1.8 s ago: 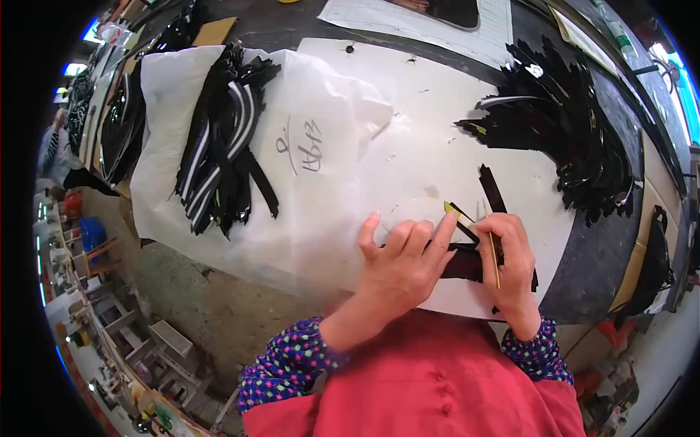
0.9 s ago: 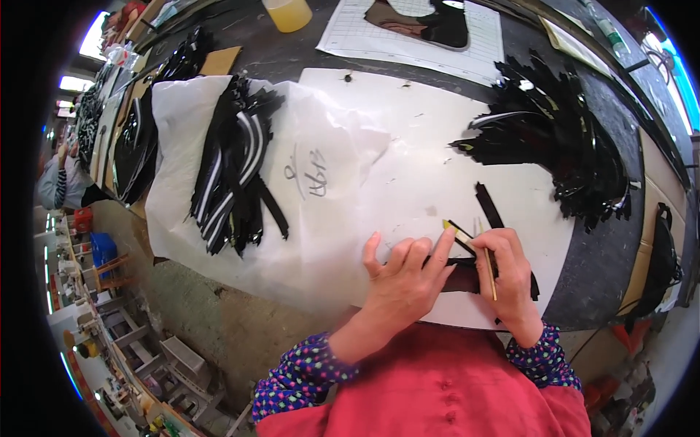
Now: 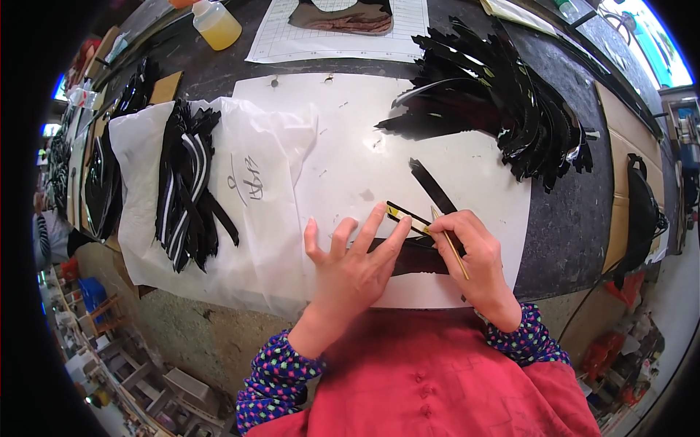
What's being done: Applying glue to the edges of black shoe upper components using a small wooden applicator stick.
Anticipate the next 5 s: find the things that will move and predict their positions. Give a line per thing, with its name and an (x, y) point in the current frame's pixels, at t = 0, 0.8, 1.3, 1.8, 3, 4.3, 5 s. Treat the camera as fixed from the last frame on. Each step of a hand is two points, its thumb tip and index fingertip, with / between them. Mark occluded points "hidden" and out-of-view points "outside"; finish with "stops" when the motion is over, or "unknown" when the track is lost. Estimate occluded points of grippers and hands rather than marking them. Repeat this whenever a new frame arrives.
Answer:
thin wooden applicator stick: (451, 243) (440, 213) (442, 213) (437, 230) (448, 244) (442, 239) (442, 239)
yellow and white template strip: (409, 220) (403, 211) (405, 211) (391, 212) (397, 231) (389, 235) (391, 234)
black shoe upper strip: (411, 221) (411, 221) (411, 221) (399, 208) (407, 209) stops
black shoe upper strip: hidden hidden hidden (395, 241) (402, 253) (386, 238) (386, 238)
left hand: (386, 246)/(402, 221) (394, 245)/(403, 224) (399, 246)/(406, 224) (391, 251)/(378, 219) (385, 263)/(385, 254) (377, 273)/(370, 247) (383, 272)/(373, 247)
right hand: (436, 234)/(436, 225) (411, 209)/(403, 214) (414, 206)/(412, 210) (424, 221)/(422, 211) (436, 234)/(431, 229) (425, 234)/(421, 230) (425, 234)/(422, 229)

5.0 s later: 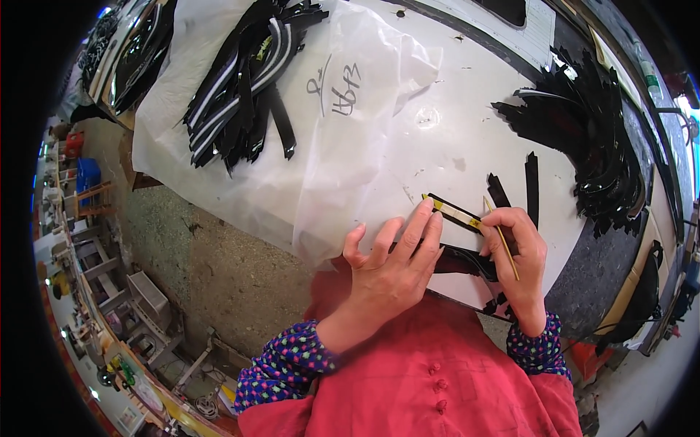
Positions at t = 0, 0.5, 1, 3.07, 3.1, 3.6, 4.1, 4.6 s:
thin wooden applicator stick: (502, 238) (500, 238) (497, 240) (492, 213) (491, 212) (508, 229) (510, 238) (512, 248)
yellow and white template strip: (454, 213) (452, 212) (452, 211) (455, 179) (454, 181) (476, 188) (483, 193) (474, 214)
black shoe upper strip: (455, 215) (455, 215) (455, 215) (469, 178) (468, 179) (478, 193) stops
black shoe upper strip: hidden hidden hidden hidden hidden (447, 242) (454, 219) (452, 217)
left hand: (427, 248)/(432, 219) (423, 247)/(431, 218) (422, 244)/(441, 212) (415, 256)/(420, 247) (416, 256)/(421, 248) (411, 236)/(408, 232) (432, 193)/(430, 189) (422, 250)/(431, 230)
right hand: (486, 227)/(487, 221) (487, 227)/(487, 221) (484, 230)/(485, 222) (488, 203)/(485, 195) (488, 205)/(485, 196) (500, 217)/(503, 207) (502, 230)/(505, 216) (497, 241)/(504, 232)

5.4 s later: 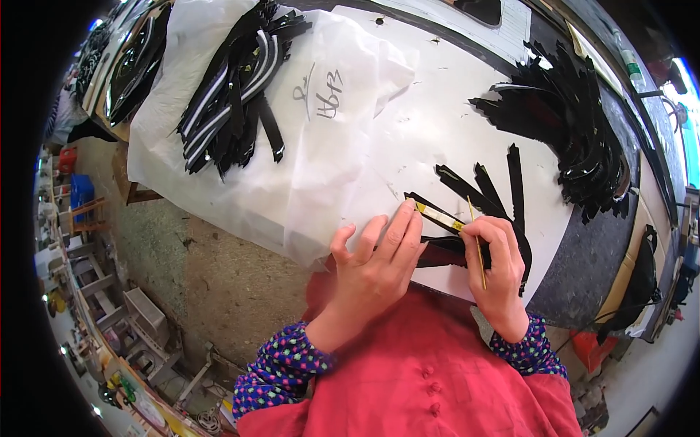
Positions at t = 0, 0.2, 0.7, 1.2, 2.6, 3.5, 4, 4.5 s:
thin wooden applicator stick: (477, 241) (477, 242) (475, 245) (474, 244) (502, 228) (466, 212) (457, 199) (488, 190)
yellow and white template strip: (439, 216) (438, 215) (435, 214) (434, 213) (441, 216) (427, 202) (433, 206) (448, 173)
black shoe upper strip: (437, 214) (437, 214) (437, 214) (437, 214) (437, 214) (437, 214) (437, 214) (457, 169)
right hand: (468, 235)/(470, 225) (467, 237)/(470, 226) (465, 239)/(467, 228) (464, 238)/(466, 227) (482, 221)/(486, 211) (437, 205)/(434, 206) (449, 218)/(449, 205) (475, 193)/(476, 184)

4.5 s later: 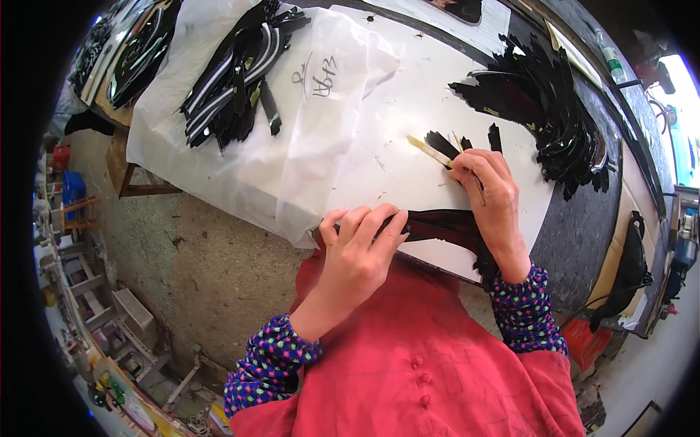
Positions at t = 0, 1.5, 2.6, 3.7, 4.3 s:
thin wooden applicator stick: (469, 167) (489, 209) (475, 177) (444, 184) (440, 180)
yellow and white template strip: (431, 152) (458, 206) (426, 164) (405, 180) (405, 180)
black shoe upper strip: (432, 215) (424, 195) (414, 179) (402, 174) (402, 174)
left hand: (397, 239)/(403, 218) (379, 185)/(396, 164) (372, 175)/(378, 149) (367, 214)/(384, 190) (362, 217)/(390, 181)
right hand: (457, 171)/(458, 161) (477, 213)/(481, 206) (456, 178)/(456, 169) (434, 192)/(432, 180) (433, 192)/(430, 180)

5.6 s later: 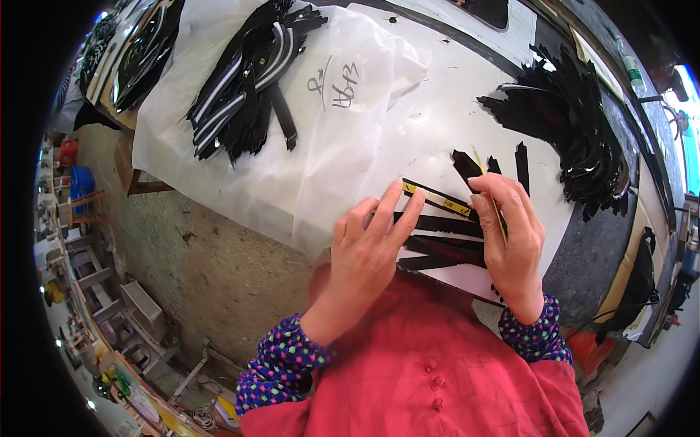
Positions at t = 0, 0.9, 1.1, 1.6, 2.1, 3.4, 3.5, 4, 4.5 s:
thin wooden applicator stick: (491, 194) (457, 194) (474, 186) (461, 198) (455, 207) (448, 214) stops
yellow and white template strip: (435, 199) (422, 189) (433, 194) (418, 188) (412, 212) stops
black shoe upper strip: (436, 199) (436, 199) (436, 199) (426, 182) (432, 188) stops
black shoe upper strip: (443, 225) (443, 225) (443, 225) (421, 218) (408, 214) stops
left hand: (381, 227)/(417, 192) (391, 226)/(419, 192) (389, 224)/(419, 192) (371, 234)/(393, 208) (368, 249)/(391, 223) (374, 250)/(393, 222) (373, 250)/(391, 223) (372, 249)/(390, 222) (369, 250)/(399, 217)
right hand: (483, 193)/(480, 178) (430, 188)/(429, 189) (453, 188)/(451, 183) (451, 202)/(449, 197) (448, 219)/(439, 209) (442, 221)/(432, 211) stops

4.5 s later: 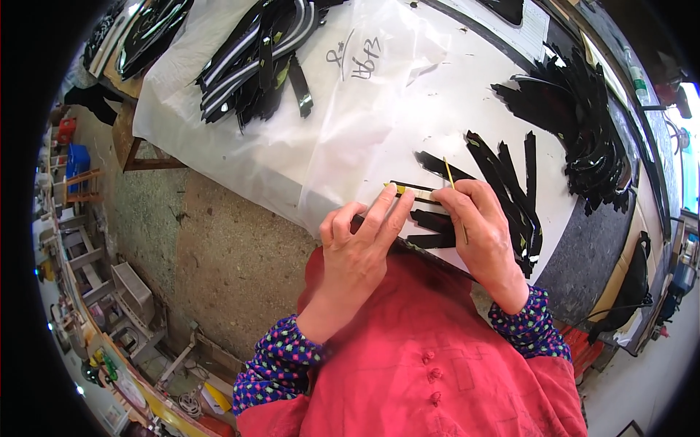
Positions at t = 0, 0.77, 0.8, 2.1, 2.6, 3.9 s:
thin wooden applicator stick: (456, 199) (458, 198) (458, 197) (447, 200) (444, 201) (472, 216)
yellow and white template strip: (417, 193) (417, 192) (417, 191) (411, 190) (410, 189) (428, 206)
left hand: (373, 229)/(406, 196) (378, 225)/(406, 193) (378, 224)/(407, 193) (378, 227)/(409, 199) (378, 225)/(408, 197) (414, 235)/(423, 215)
right hand: (448, 204)/(441, 193) (456, 209)/(444, 192) (455, 209)/(444, 192) (420, 194)/(415, 194) (418, 195)/(413, 192) (462, 211)/(457, 205)

